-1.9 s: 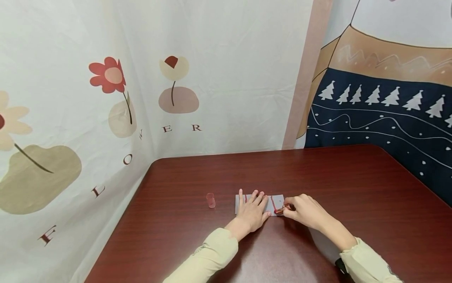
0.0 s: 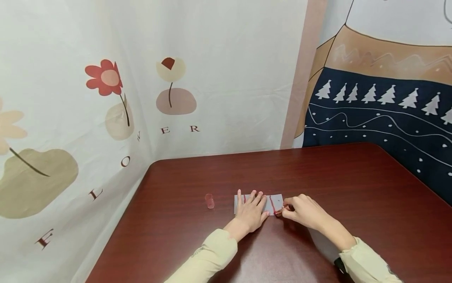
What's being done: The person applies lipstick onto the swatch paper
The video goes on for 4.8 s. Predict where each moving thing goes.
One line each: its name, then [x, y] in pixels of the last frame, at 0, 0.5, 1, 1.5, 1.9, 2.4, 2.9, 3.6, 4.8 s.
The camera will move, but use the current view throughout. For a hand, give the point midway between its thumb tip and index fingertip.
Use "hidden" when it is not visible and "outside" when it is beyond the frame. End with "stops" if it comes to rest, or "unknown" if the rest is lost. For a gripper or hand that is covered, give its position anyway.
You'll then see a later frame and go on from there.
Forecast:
red lipstick in a metallic tube: [282, 211] [283, 211] [283, 211] [283, 211] [284, 211] [292, 208] [290, 197] [272, 200] [267, 201]
right hand: [279, 213] [280, 213] [280, 214] [280, 214] [280, 214] [286, 209] [289, 200] [272, 207] [265, 210]

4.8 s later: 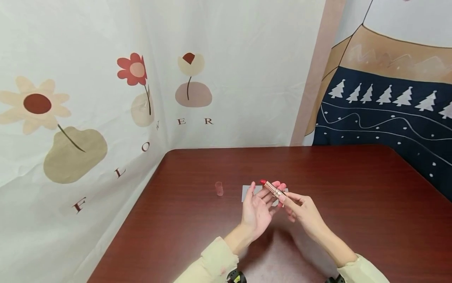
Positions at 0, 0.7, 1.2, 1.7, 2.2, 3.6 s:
red lipstick in a metallic tube: [275, 191] [275, 197] [281, 195] [278, 193] [274, 192] [245, 171]
translucent pink lipstick cap: [219, 189] [219, 189] [221, 187] [224, 185] [252, 192] [240, 165]
left hand: [264, 182] [266, 189] [219, 182] [224, 188] [251, 196] [236, 168]
right hand: [273, 199] [273, 205] [279, 205] [278, 198] [274, 193] [289, 196]

